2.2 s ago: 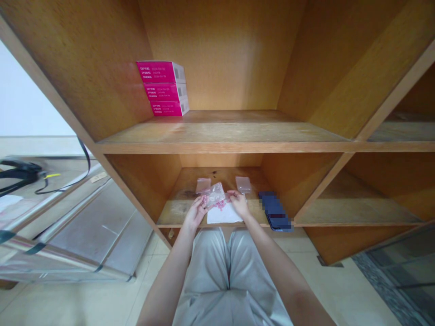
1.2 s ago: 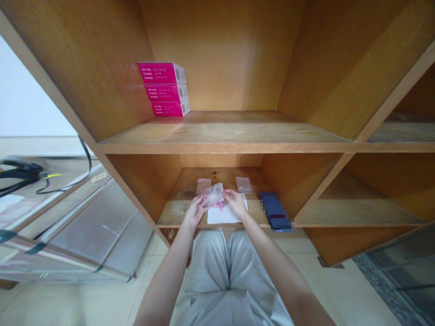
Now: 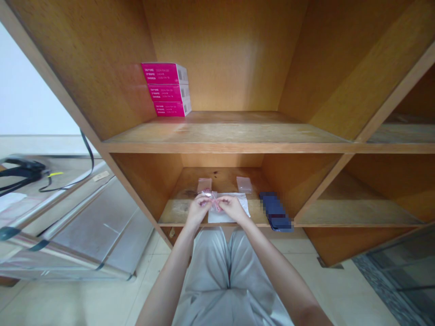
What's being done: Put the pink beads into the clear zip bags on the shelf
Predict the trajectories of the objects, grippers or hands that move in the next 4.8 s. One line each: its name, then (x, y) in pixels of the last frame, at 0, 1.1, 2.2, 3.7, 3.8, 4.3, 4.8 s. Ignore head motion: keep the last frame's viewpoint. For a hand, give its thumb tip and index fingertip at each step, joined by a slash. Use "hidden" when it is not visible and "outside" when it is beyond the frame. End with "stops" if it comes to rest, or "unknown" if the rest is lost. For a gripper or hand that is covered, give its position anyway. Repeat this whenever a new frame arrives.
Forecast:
left hand: (213, 203)/(211, 201) (213, 204)/(213, 206) (210, 201)/(208, 196) (219, 210)/(216, 193) (218, 210)/(214, 192) stops
right hand: (218, 202)/(216, 208) (219, 202)/(219, 204) (226, 198)/(219, 199) (217, 204)/(213, 201) (217, 204)/(212, 201) (217, 203)/(213, 203) (216, 204)/(214, 205)

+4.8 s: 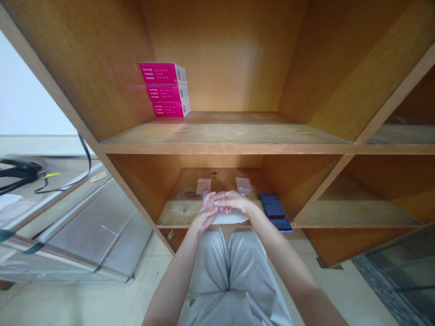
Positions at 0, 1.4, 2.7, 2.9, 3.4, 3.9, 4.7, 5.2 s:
clear zip bag: (211, 202) (215, 199) (219, 198) (219, 198) (220, 198) (220, 198) (221, 196) (215, 196)
left hand: (218, 208)/(215, 193) (223, 205)/(217, 197) (226, 205)/(220, 195) (225, 204)/(220, 195) (226, 203)/(222, 194) (226, 203)/(224, 197) (228, 203)/(229, 195) (217, 198)/(216, 191)
right hand: (216, 205)/(213, 207) (229, 189)/(219, 191) (232, 189)/(222, 190) (233, 189)/(223, 190) (234, 189)/(224, 190) (235, 189)/(225, 190) (237, 190)/(229, 189) (237, 189)/(229, 189)

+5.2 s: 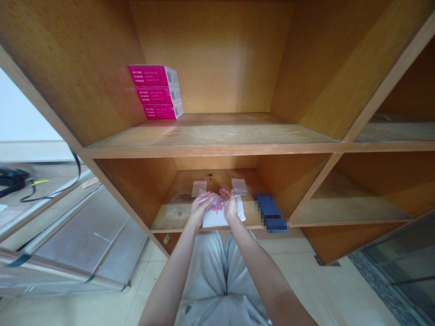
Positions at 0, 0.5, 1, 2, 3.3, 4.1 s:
clear zip bag: (210, 198) (205, 201) (208, 201) (213, 198) (215, 206) (213, 213)
left hand: (212, 200)/(211, 193) (205, 201)/(207, 197) (206, 202)/(207, 197) (205, 201)/(206, 198) (202, 199)/(209, 200) (209, 204)/(209, 203)
right hand: (232, 191)/(224, 191) (230, 189)/(222, 190) (226, 187)/(220, 189) (223, 199)/(224, 199) unknown

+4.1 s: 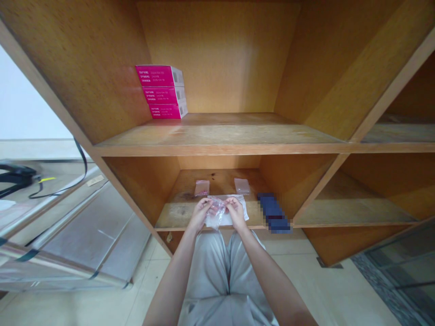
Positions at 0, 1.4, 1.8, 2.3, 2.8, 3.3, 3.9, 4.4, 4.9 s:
left hand: (213, 203)/(213, 202) (214, 204)/(215, 204) (215, 203)/(215, 204) (215, 203)/(216, 204) (216, 204)/(216, 206) (215, 205)/(215, 205) (219, 207)/(219, 208) (219, 207)/(220, 210) (216, 205)/(219, 204)

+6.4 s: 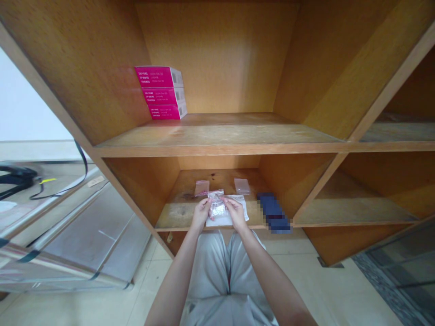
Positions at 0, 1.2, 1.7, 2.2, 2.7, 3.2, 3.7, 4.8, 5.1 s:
clear zip bag: (217, 204) (241, 184) stops
clear zip bag with pink beads: (202, 187) (202, 187) (202, 187) (202, 187) (202, 187) (202, 187) (203, 188) (205, 188) (206, 199)
left hand: (212, 201)/(215, 202) (211, 201)/(214, 201) (211, 201)/(214, 201) (211, 201)/(213, 205) (202, 199)/(205, 201) (206, 195)/(206, 189) (206, 194)/(207, 193) (196, 192)/(194, 191) (197, 201)/(196, 201)
right hand: (226, 201)/(222, 199) (241, 182)/(243, 179) (242, 184)/(244, 181) (234, 192)/(232, 189) (232, 198)/(229, 195) stops

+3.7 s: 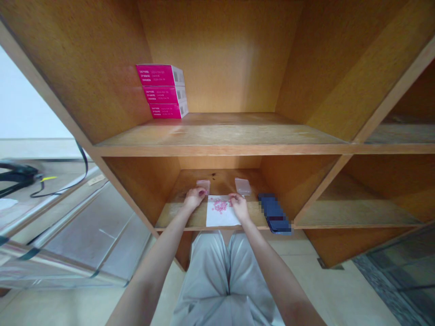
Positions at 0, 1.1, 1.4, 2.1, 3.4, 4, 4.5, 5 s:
clear zip bag with pink beads: (203, 187) (206, 188) (207, 199) (201, 202) (205, 202) stops
left hand: (206, 194)/(207, 193) (197, 192)/(194, 190) (197, 201)/(196, 201) (200, 204)/(196, 201) (206, 208)/(208, 206) (207, 207)/(209, 210) stops
right hand: (233, 199)/(229, 196) (233, 198)/(229, 196) (233, 199)/(229, 196) (233, 195)/(230, 191) (210, 206)/(210, 207) (210, 207)/(209, 212) (210, 208)/(209, 211) (209, 208)/(210, 209)

